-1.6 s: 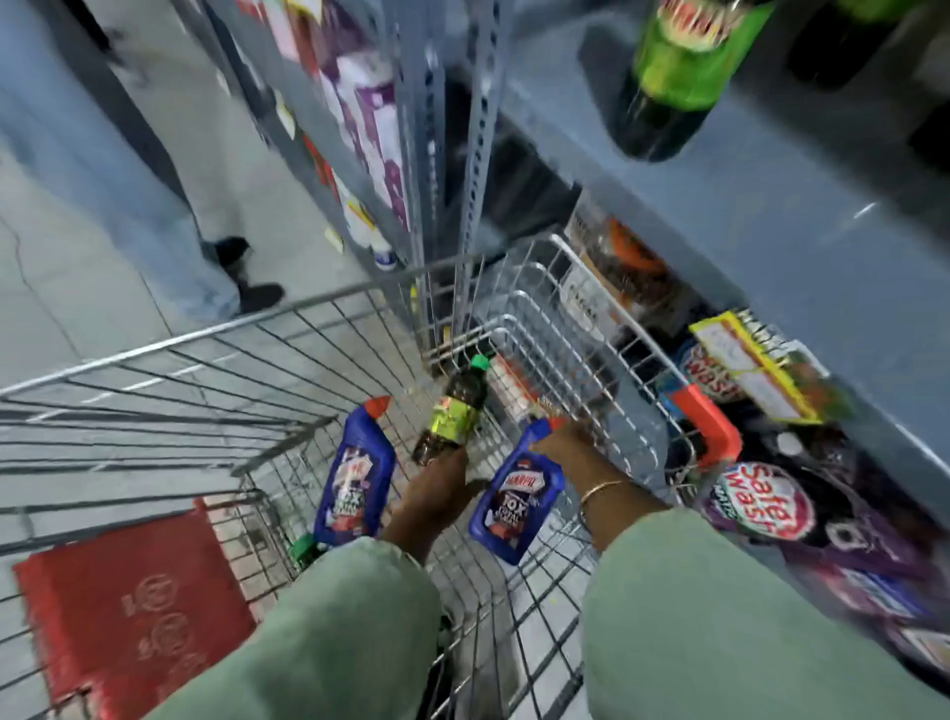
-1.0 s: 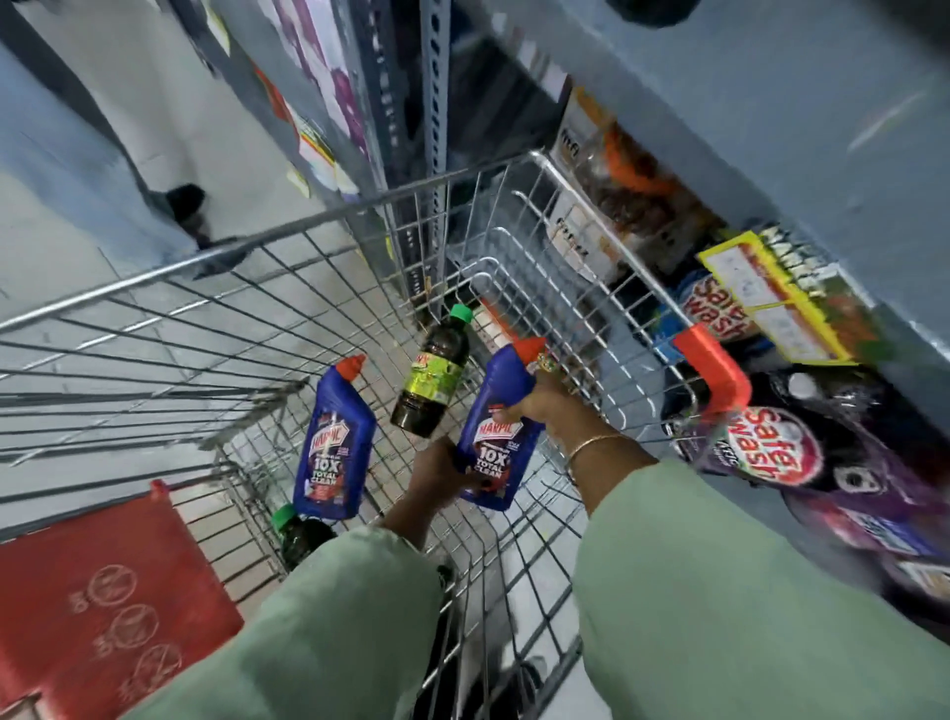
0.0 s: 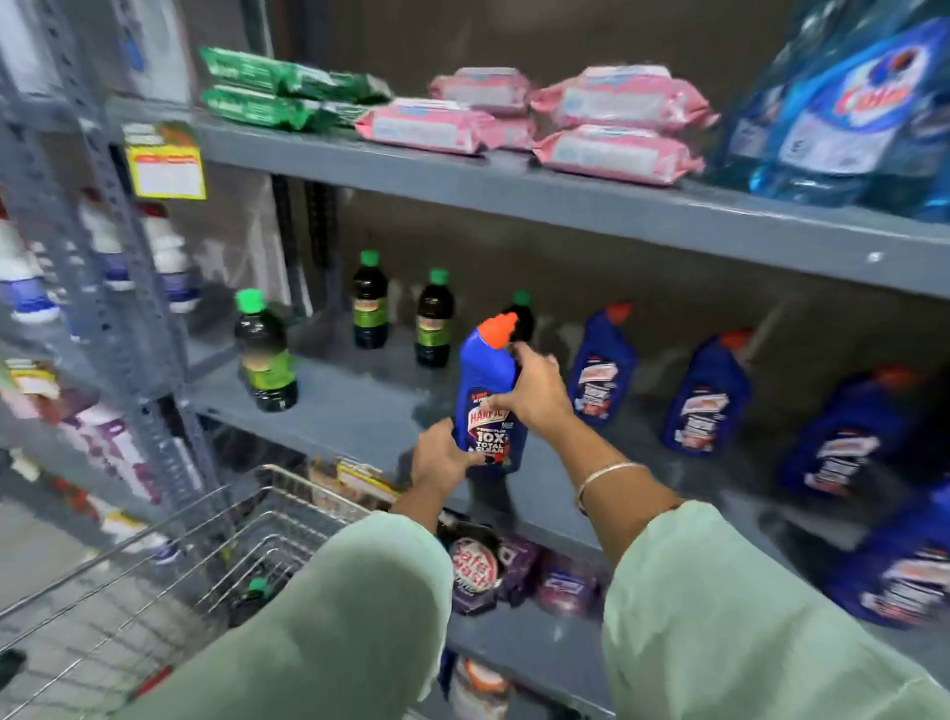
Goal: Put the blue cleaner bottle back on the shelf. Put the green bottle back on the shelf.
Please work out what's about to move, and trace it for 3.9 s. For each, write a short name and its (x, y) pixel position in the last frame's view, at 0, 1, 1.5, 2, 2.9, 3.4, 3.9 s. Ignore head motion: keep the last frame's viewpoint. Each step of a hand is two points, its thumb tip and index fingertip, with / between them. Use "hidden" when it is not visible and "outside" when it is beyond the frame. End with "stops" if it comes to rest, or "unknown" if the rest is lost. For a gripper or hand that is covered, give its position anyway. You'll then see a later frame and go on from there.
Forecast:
blue Harpic cleaner bottle: (488, 401) (573, 414) hidden hidden (571, 421) stops
dark bottle with green cap and label: (249, 606) (249, 606) (249, 606) (243, 634) (288, 383) (349, 371) (369, 369)
left hand: (496, 460)/(470, 439) (466, 451)/(435, 420) (200, 631)/(177, 657) (249, 670)/(233, 674) (301, 423)/(277, 409) (355, 398)/(340, 398) (373, 412)/(339, 390)
right hand: (481, 407)/(504, 363) (531, 447)/(603, 436) (266, 570)/(303, 546) (225, 639)/(262, 632) (265, 393)/(299, 366) (330, 380)/(361, 345) (352, 382)/(397, 347)

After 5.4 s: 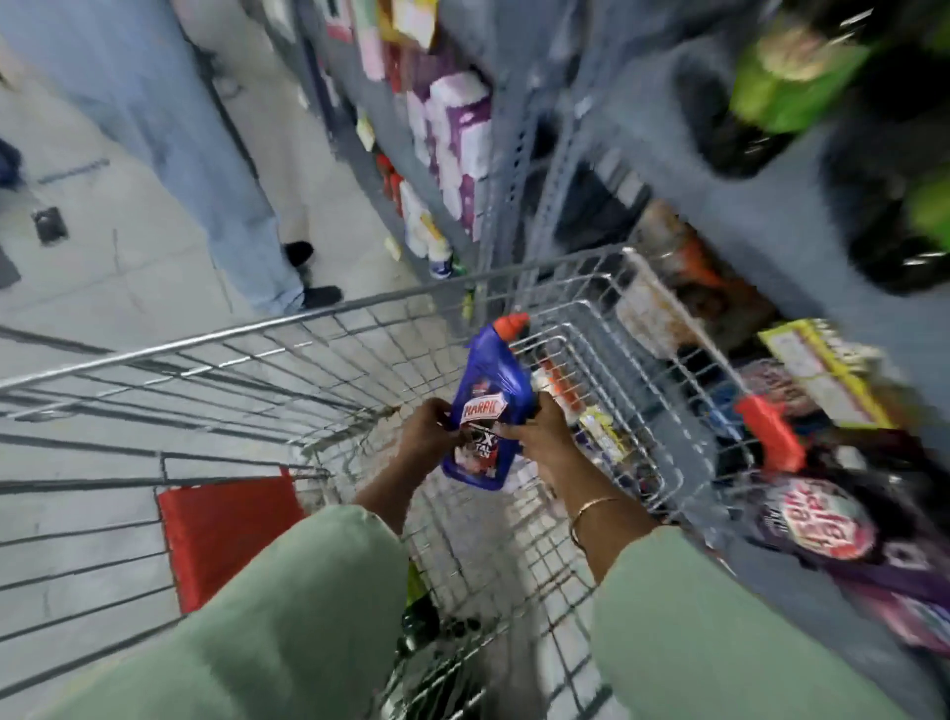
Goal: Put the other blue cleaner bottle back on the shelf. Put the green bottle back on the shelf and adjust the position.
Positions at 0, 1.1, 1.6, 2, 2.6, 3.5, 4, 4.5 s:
blue Harpic cleaner bottle: (488, 408) outside outside outside stops
dark bottle with green cap and label: (417, 606) (417, 606) (417, 606) (417, 606) (417, 606) (416, 523) (778, 286) outside
left hand: (479, 440)/(457, 422) outside outside outside (433, 448)/(417, 459) (419, 457)/(399, 460) (763, 171)/(712, 138) outside
right hand: (485, 438)/(509, 407) outside outside outside (489, 444)/(504, 443) (418, 527)/(440, 506) (671, 317)/(734, 279) outside

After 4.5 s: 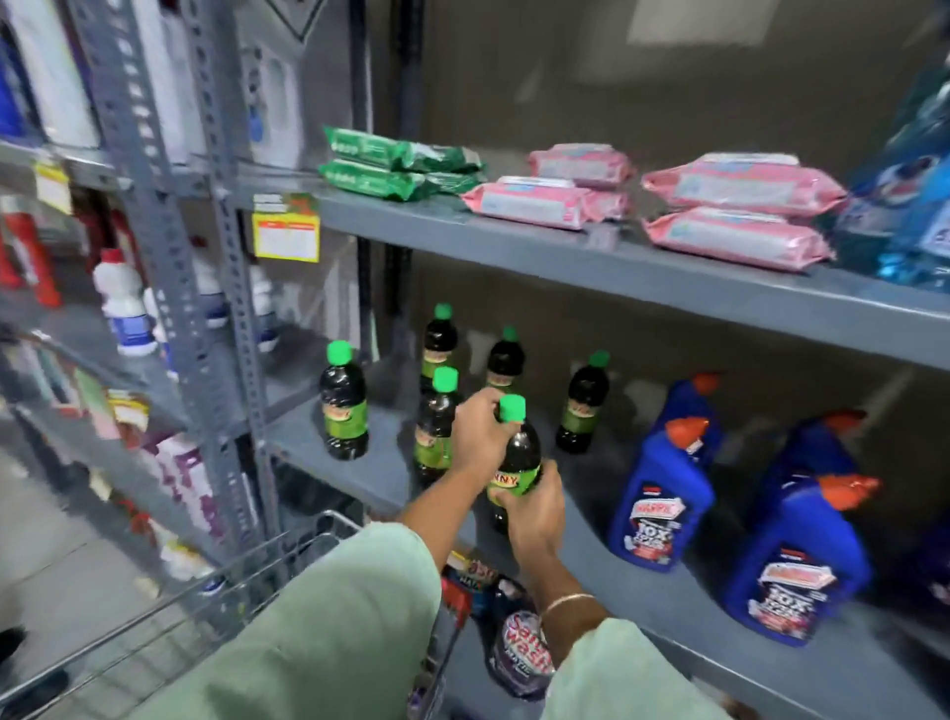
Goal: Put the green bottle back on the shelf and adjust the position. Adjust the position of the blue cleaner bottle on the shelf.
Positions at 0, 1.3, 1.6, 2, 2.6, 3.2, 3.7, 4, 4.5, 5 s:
blue Harpic cleaner bottle: (661, 502) (661, 502) (661, 502) (661, 502) (661, 502) (661, 502) (661, 502) (661, 502) (661, 499) (670, 523)
dark bottle with green cap and label: (514, 462) (537, 476) (535, 475) (535, 474) (535, 474) (541, 478) stops
left hand: (519, 431)/(511, 410) (532, 495)/(525, 463) (459, 479)/(421, 462) (447, 483)/(417, 461) (448, 490)/(430, 467) (447, 490)/(429, 468) (448, 490)/(427, 468) (455, 493)/(420, 454) (631, 557)/(608, 509) (636, 569)/(618, 553)
right hand: (495, 492)/(525, 473) (507, 516)/(546, 493) (504, 525)/(549, 503) (505, 522)/(547, 501) (506, 520)/(546, 500) (512, 526)/(553, 499) (514, 525)/(554, 504) (521, 534)/(565, 513) (664, 569)/(694, 551) (675, 583)/(689, 568)

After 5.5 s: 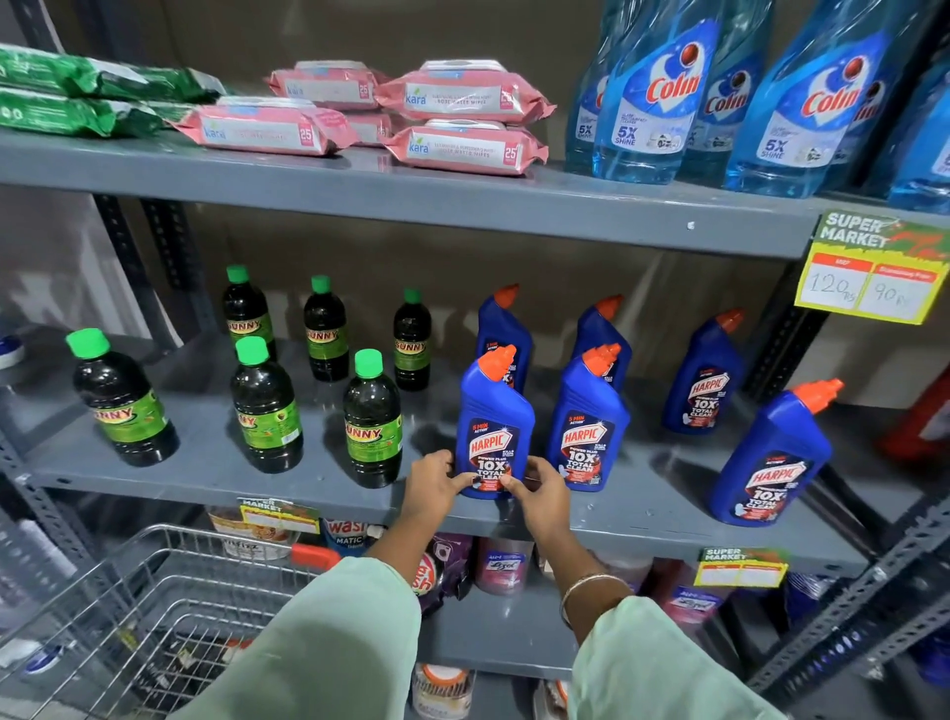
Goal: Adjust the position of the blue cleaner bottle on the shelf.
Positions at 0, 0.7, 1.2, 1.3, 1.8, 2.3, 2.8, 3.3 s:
blue Harpic cleaner bottle: (586, 425) (587, 421) (633, 445) (633, 444) (631, 443) stops
left hand: (476, 480)/(459, 471) (572, 470)/(541, 441) (616, 491)/(594, 467) (617, 492)/(595, 466) (615, 489)/(591, 462) (607, 487)/(584, 461) stops
right hand: (503, 477)/(519, 462) (588, 470)/(600, 443) (638, 490)/(639, 466) (638, 489)/(639, 466) (634, 485)/(637, 463) (627, 484)/(629, 462) (631, 489)/(634, 465) (634, 488)/(637, 466)

